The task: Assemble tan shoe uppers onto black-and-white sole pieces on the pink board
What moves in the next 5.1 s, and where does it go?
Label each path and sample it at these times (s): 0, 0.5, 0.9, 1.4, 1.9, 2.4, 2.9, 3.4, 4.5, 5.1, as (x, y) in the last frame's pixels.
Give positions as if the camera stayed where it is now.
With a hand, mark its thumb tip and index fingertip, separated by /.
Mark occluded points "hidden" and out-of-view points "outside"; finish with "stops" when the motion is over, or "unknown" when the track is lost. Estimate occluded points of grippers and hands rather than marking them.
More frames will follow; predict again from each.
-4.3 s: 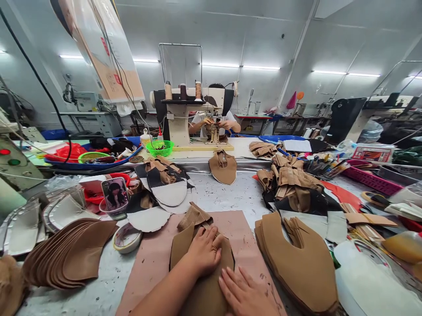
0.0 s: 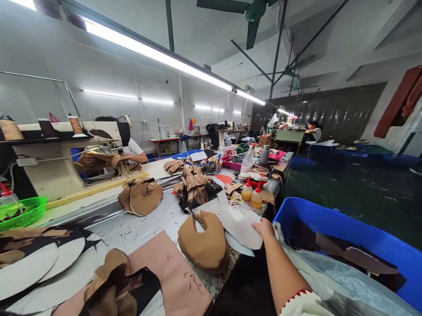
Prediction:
white half-round toe piece: hidden hidden hidden (246, 226) (246, 226) (235, 226) outside outside outside outside
tan U-shaped upper panel: (204, 243) (204, 240) (207, 242) (207, 242) (207, 242) (207, 242) (207, 242) (207, 242) (209, 250) outside
right hand: (254, 222)/(253, 218) (196, 236)/(197, 234) (258, 209)/(258, 208) (265, 236)/(261, 234) (265, 199)/(266, 201) (249, 226)/(248, 232) outside outside (209, 256)/(207, 254) outside

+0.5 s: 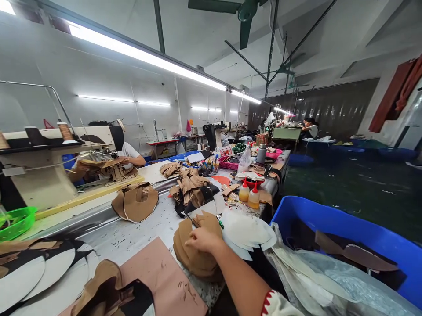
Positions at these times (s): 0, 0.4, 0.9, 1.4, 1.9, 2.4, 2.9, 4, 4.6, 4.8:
white half-round toe piece: hidden hidden (242, 230) (242, 230) (229, 231) outside outside outside stops
tan U-shaped upper panel: (199, 246) (202, 249) (202, 249) (202, 249) (202, 249) (202, 249) (202, 249) (204, 257) outside outside
right hand: (190, 243)/(192, 240) (254, 211)/(254, 210) (263, 239)/(258, 237) (261, 200)/(262, 203) (243, 231)/(242, 238) outside outside (204, 263)/(202, 262) outside unknown

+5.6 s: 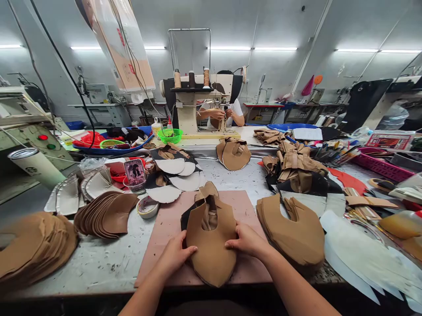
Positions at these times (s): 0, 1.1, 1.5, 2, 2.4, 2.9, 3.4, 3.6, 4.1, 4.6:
black and white shoe upper with tan straps: (206, 209) (210, 211) (210, 208) (210, 213) (217, 213) (224, 212) (227, 209) stops
tan U-shaped upper panel: (212, 250) (212, 238) (209, 239) (205, 247) (199, 236) (200, 228) stops
left hand: (196, 247)/(197, 236) (230, 263)/(230, 253) (242, 279)/(241, 237) (238, 267)/(236, 230) (229, 270)/(234, 257) (233, 250)/(240, 229) (236, 250)/(242, 230) (236, 250)/(241, 230) (230, 250)/(239, 231) (230, 251)/(240, 230)
right hand: (226, 246)/(221, 237) (230, 220)/(235, 220) (229, 216)/(232, 219) (231, 220)/(227, 219) (238, 217)/(233, 220) (239, 214)/(231, 209) (237, 212)/(231, 208) (238, 211)/(231, 208) (243, 225)/(240, 225) (238, 217)/(238, 218)

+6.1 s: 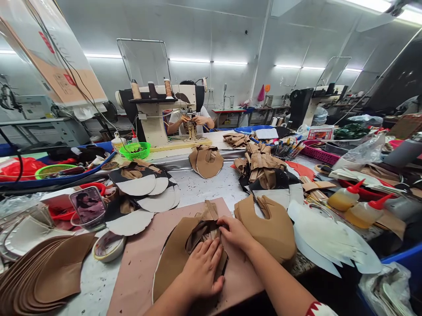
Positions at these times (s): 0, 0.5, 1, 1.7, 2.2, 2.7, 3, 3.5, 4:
black and white shoe upper with tan straps: (201, 233) (181, 268) (179, 265) (176, 268) (184, 261) (187, 249) (188, 243) stops
tan U-shaped upper panel: (175, 258) (175, 284) (194, 293) (197, 294) (203, 291) (203, 281) (203, 275) (203, 275) (206, 262)
left hand: (224, 279)/(222, 246) (236, 314)/(233, 275) (185, 315)/(186, 285) (186, 282)/(180, 255) (186, 278)/(183, 249) (190, 256)/(189, 238) (190, 259)/(193, 236) (188, 254)/(194, 241) (188, 251)/(193, 230)
right hand: (220, 228)/(214, 225) (198, 234)/(195, 225) (182, 257)/(183, 257) (182, 247)/(182, 247) (201, 227)/(196, 229) (200, 229)/(197, 226) (198, 227)/(195, 226) (197, 222)/(194, 221) (206, 232)/(204, 221)

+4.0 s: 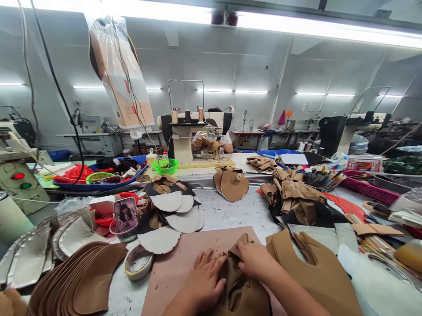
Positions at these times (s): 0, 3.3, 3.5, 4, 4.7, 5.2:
black and white shoe upper with tan straps: (236, 272) (186, 194) stops
white half-round toe piece: hidden outside outside outside (409, 285) (388, 269)
left hand: (222, 283)/(226, 258) outside/(394, 293) outside outside (391, 259)/(377, 244) (361, 266)/(339, 254)
right hand: (242, 264)/(238, 249) outside outside outside outside outside/(400, 263)

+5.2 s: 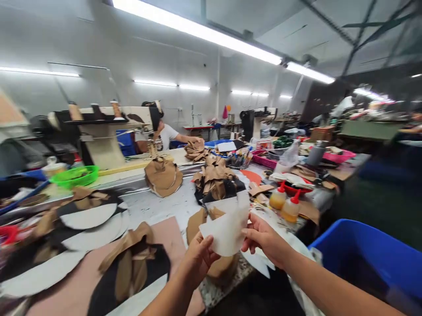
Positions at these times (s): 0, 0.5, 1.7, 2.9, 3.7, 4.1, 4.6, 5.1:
white half-round toe piece: (226, 230) outside outside outside hidden hidden hidden hidden
tan U-shaped upper panel: (208, 241) (208, 241) (208, 241) (208, 249) outside outside outside outside
left hand: (214, 234)/(215, 227) outside outside (218, 292)/(214, 259) outside/(95, 314) outside outside outside
right hand: (240, 227)/(236, 222) (153, 308)/(160, 303) outside/(144, 293) (265, 227)/(260, 223) (143, 304)/(142, 299) (152, 309)/(155, 302) (154, 310)/(157, 305) (157, 276)/(154, 274)

